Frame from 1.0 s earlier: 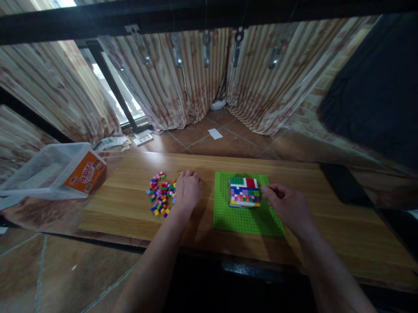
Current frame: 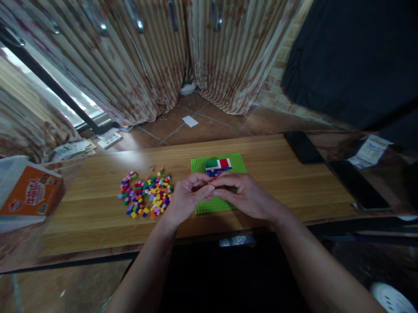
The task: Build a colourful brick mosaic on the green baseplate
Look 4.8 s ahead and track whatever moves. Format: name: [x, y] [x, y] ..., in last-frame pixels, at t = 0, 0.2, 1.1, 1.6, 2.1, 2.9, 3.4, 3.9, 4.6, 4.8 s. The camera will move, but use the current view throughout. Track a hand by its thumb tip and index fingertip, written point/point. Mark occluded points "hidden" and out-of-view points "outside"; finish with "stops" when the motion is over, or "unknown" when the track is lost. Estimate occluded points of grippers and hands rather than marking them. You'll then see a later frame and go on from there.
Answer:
small green brick: [213, 189] [215, 190] [232, 175] [229, 177] [230, 179] [227, 180] [230, 174] [226, 177] hidden hidden
left hand: [217, 188]/[213, 184] [217, 187]/[213, 184] [164, 176]/[165, 174] [160, 182]/[160, 178] [157, 183]/[158, 180] [156, 184]/[159, 181] [157, 184]/[159, 181] [153, 184]/[158, 181] [156, 184]/[160, 184] [159, 184]/[162, 183]
right hand: [212, 192]/[206, 195] [216, 192]/[212, 197] [235, 176]/[232, 175] [229, 181]/[228, 178] [231, 179]/[230, 180] [228, 179]/[230, 181] [233, 174]/[234, 179] [228, 174]/[233, 181] [235, 168]/[236, 175] [236, 167]/[237, 173]

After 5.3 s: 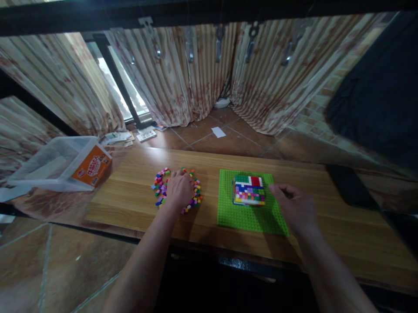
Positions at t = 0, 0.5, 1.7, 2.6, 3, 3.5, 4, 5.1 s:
small lime green brick: hidden [217, 185] [262, 196] [262, 190] stops
left hand: [191, 182]/[191, 186] [218, 184]/[219, 189] [236, 194]/[234, 198] [237, 195]/[237, 197] [239, 197]/[238, 195] [197, 184]/[203, 183] [195, 187]/[199, 189] [197, 180]/[198, 182]
right hand: [269, 186]/[269, 193] [252, 194]/[251, 186] [263, 201]/[256, 192] [262, 195]/[261, 189] [260, 195]/[263, 191] [269, 189]/[273, 188] [268, 187]/[271, 187] [271, 185]/[272, 186]

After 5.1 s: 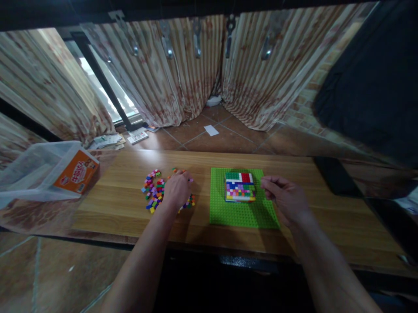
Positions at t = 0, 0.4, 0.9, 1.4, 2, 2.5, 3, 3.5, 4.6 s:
small pink brick: hidden [226, 187] [241, 192] [256, 187] [255, 190] [254, 189] [255, 190] hidden hidden
small dark green brick: hidden hidden [237, 197] [224, 190] [225, 191] [227, 192] [230, 192] [233, 192] [255, 193]
left hand: [189, 180]/[190, 182] [224, 190]/[226, 192] [236, 200]/[237, 200] [223, 192]/[224, 194] [223, 194]/[224, 196] [226, 195]/[227, 197] [225, 194]/[227, 196] [234, 197]/[233, 192] [229, 193]/[228, 196]
right hand: [261, 181]/[262, 182] [238, 191]/[237, 187] [247, 191]/[246, 192] [255, 192]/[254, 192] [255, 190]/[254, 190] [253, 190]/[255, 189] [252, 190]/[256, 189] [237, 196]/[234, 192] [256, 196]/[255, 194]

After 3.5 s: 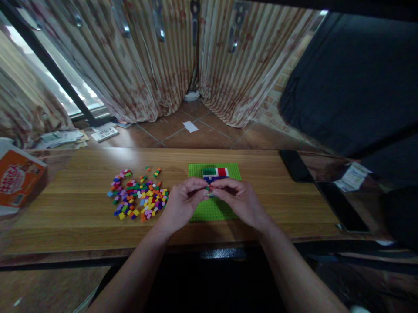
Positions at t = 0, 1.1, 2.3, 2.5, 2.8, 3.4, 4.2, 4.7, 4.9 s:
green baseplate with brick mosaic: [217, 191] [217, 191] [215, 186] [215, 186] [213, 184] [211, 184] [214, 189] stops
small dark green brick: [209, 189] [230, 187] [227, 182] hidden hidden hidden hidden hidden hidden
left hand: [210, 194]/[209, 189] [206, 190]/[205, 193] [205, 187]/[207, 188] [204, 185]/[205, 192] [203, 185]/[204, 191] [205, 185]/[202, 175] [205, 191]/[204, 181] [166, 200]/[171, 200] [153, 208]/[158, 204]
right hand: [213, 192]/[210, 188] [231, 190]/[230, 189] [226, 184]/[231, 184] [225, 183]/[230, 183] [225, 181]/[230, 181] [223, 176]/[227, 180] [221, 183]/[227, 186] [234, 176]/[236, 181] [234, 172]/[235, 175]

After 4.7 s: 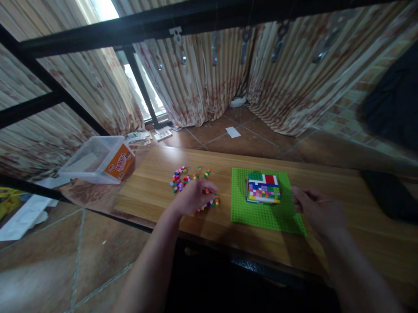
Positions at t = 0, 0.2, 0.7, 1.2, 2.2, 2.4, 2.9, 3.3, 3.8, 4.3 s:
green baseplate with brick mosaic: [265, 198] [265, 198] [262, 198] [262, 206] stops
small orange brick: hidden hidden hidden [248, 197] [270, 212] stops
left hand: [216, 198]/[220, 198] [203, 201]/[207, 200] [209, 197]/[210, 202] [249, 201]/[248, 198] [243, 194]/[243, 193] [248, 196]/[248, 195] [248, 197]/[249, 195] [248, 197]/[249, 195] [248, 198]/[249, 198] [224, 188]/[227, 189]
right hand: [291, 189]/[292, 196] [293, 186]/[292, 189] [266, 188]/[263, 179] [280, 188]/[272, 187] [273, 213]/[270, 215] [272, 212]/[271, 214] [275, 212]/[273, 216] [273, 213]/[278, 211] [269, 212]/[276, 212] [297, 195]/[300, 206]

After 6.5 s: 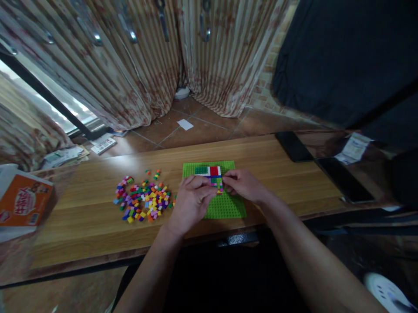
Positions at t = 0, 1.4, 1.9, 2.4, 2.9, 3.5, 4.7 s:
left hand: [217, 192]/[219, 194] [218, 188]/[217, 190] [219, 188]/[217, 190] [219, 188]/[218, 191] [171, 196]/[178, 197] [175, 193]/[180, 196] [214, 190]/[217, 191]

